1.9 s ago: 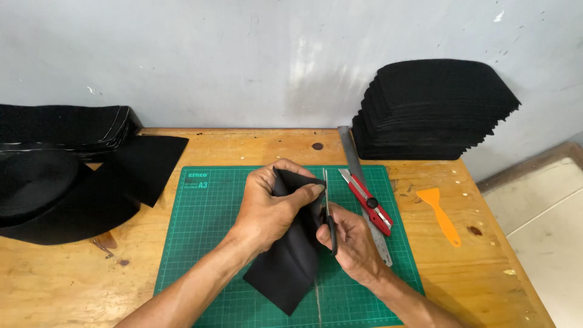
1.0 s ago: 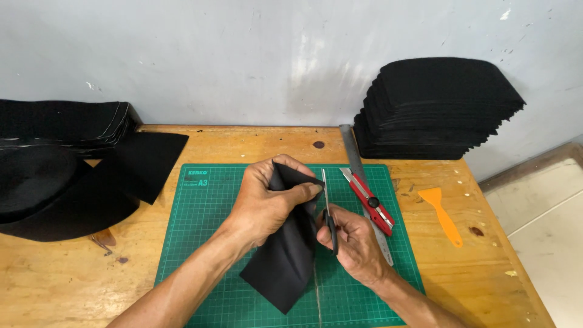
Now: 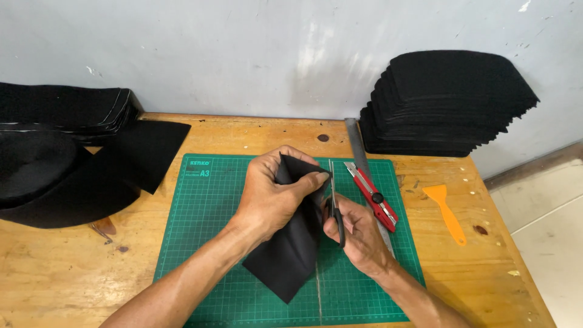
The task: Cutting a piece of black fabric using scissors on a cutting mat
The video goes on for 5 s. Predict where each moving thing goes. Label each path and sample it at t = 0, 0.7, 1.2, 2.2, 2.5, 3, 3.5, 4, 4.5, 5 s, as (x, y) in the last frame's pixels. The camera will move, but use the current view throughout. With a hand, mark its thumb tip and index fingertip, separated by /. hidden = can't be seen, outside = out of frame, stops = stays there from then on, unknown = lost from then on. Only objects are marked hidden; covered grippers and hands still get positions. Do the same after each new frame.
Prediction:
small black fabric rectangle: (293, 235) (291, 235) (288, 233) (279, 232) (271, 231) (268, 231) (267, 231) (263, 231) (257, 231) (273, 223)
black-handled scissors: (335, 205) (333, 206) (333, 207) (332, 210) (330, 212) (330, 213) (328, 213) (326, 214) (328, 215) (358, 187)
left hand: (325, 173)/(315, 170) (323, 174)/(313, 170) (323, 173)/(313, 169) (317, 180)/(317, 167) (314, 183)/(316, 169) (308, 187)/(309, 166) (306, 185)/(304, 167) (305, 187)/(301, 170) (303, 187)/(300, 171) (304, 165)/(300, 149)
right hand: (326, 220)/(316, 219) (324, 218)/(332, 233) (328, 225)/(330, 232) (320, 231)/(326, 239) (318, 234)/(327, 241) (325, 231)/(329, 248) (320, 231)/(327, 242) (316, 235)/(330, 244) (316, 236)/(333, 247) (349, 201)/(350, 220)

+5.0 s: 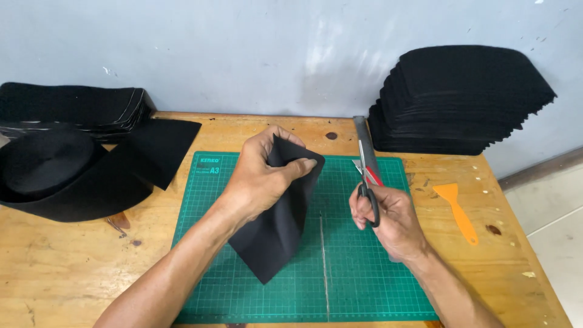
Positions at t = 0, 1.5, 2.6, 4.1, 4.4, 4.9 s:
small black fabric rectangle: (281, 219) (287, 231) (305, 197) (295, 205) stops
black-handled scissors: (365, 184) (378, 176) (356, 194) (342, 202) stops
left hand: (311, 162)/(307, 146) (330, 195)/(320, 176) (320, 167)/(314, 184) (316, 177)/(323, 189) (315, 175)/(322, 186) (321, 177)/(328, 188)
right hand: (356, 198)/(357, 217) (359, 190)/(376, 172) (346, 209)/(347, 219) (328, 219)/(342, 232) (324, 220)/(338, 235) (325, 220)/(338, 235)

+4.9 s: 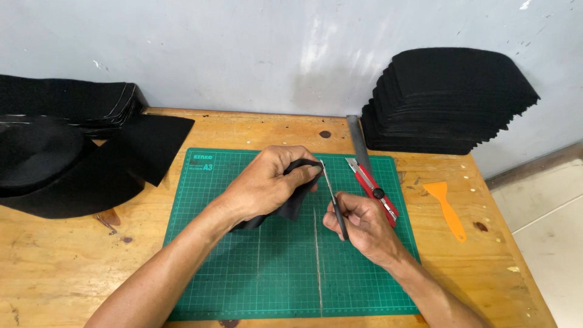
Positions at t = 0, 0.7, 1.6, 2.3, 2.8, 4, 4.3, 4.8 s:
small black fabric rectangle: (293, 202) (297, 206) (306, 220) (298, 218) (291, 216) (270, 214) (266, 213) (264, 214)
left hand: (316, 173)/(323, 184) (317, 167)/(325, 169) (331, 180)/(340, 185) (322, 176)/(331, 184) (318, 179)/(326, 187) (306, 184)/(314, 191) (301, 184)/(306, 192) (299, 186)/(304, 194)
right hand: (319, 216)/(331, 230) (320, 212)/(327, 226) (328, 216)/(331, 229) (329, 219)/(331, 230) (325, 219)/(329, 234) (319, 227)/(334, 240) (318, 228)/(337, 241) (319, 227)/(340, 241)

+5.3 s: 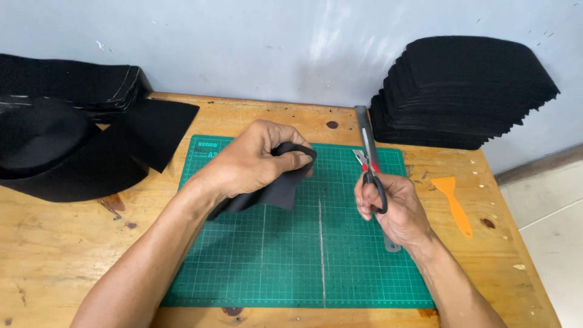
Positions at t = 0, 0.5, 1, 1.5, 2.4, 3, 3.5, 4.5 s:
small black fabric rectangle: (275, 193) (295, 192) (311, 222) (310, 221) (298, 164) (321, 189) (319, 198) (310, 209)
black-handled scissors: (371, 172) (419, 167) (384, 170) (407, 162) (338, 194) (368, 181) (361, 182) (380, 177)
left hand: (308, 158)/(318, 160) (321, 152)/(313, 140) (343, 196)/(337, 172) (343, 192)/(334, 167) (278, 113)/(261, 97) (347, 173)/(332, 147) (339, 171)/(327, 153) (337, 181)/(322, 162)
right hand: (364, 185)/(367, 206) (409, 180)/(377, 161) (356, 183)/(379, 164) (377, 170)/(395, 157) (329, 221)/(341, 196) (348, 190)/(371, 174) (341, 196)/(361, 175) (357, 192)/(365, 178)

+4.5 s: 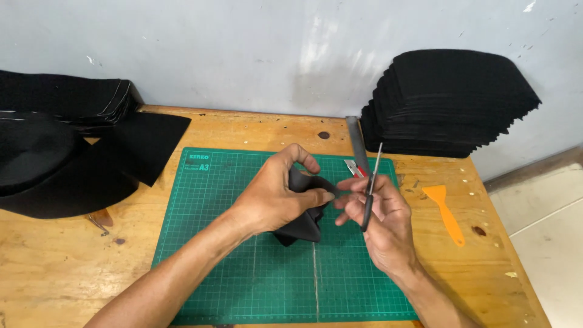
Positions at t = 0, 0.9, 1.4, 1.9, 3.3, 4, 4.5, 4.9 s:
small black fabric rectangle: (302, 222) (263, 219) (264, 219) (267, 218) (297, 213) (300, 212) stops
black-handled scissors: (371, 190) (326, 212) (325, 213) (326, 212) (336, 204) stops
left hand: (329, 194)/(314, 175) (302, 193)/(292, 164) (303, 193)/(294, 166) (305, 192)/(296, 166) (320, 172)/(302, 159) (318, 173)/(303, 161) (319, 175)/(304, 161) (323, 174)/(305, 151)
right hand: (348, 205)/(357, 190) (332, 222)/(330, 236) (321, 230)/(330, 240) (318, 231)/(333, 239) (332, 222)/(330, 233) (330, 222)/(330, 233) (331, 222)/(332, 234) (331, 220)/(335, 231)

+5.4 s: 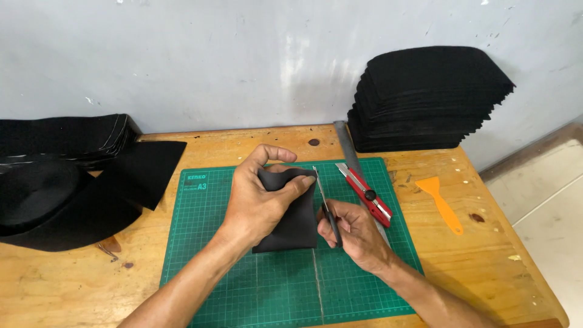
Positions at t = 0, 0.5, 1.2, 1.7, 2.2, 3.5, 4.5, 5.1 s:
small black fabric rectangle: (294, 219) (299, 224) (299, 228) (295, 228) (285, 228) (261, 233) stops
black-handled scissors: (326, 206) (328, 209) (328, 212) (327, 212) (324, 211) (319, 218) (330, 204) (321, 215)
left hand: (311, 178)/(294, 163) (317, 182)/(297, 175) (317, 183)/(298, 178) (315, 185)/(295, 177) (310, 186)/(293, 173) (294, 194)/(285, 177) (292, 190)/(281, 175) (292, 194)/(283, 171)
right hand: (337, 221)/(323, 237) (318, 226)/(326, 233) (319, 228)/(317, 230) (319, 229)/(323, 234) (323, 221)/(323, 237) (313, 241)/(326, 244) (327, 228)/(332, 233) (318, 238)/(329, 240)

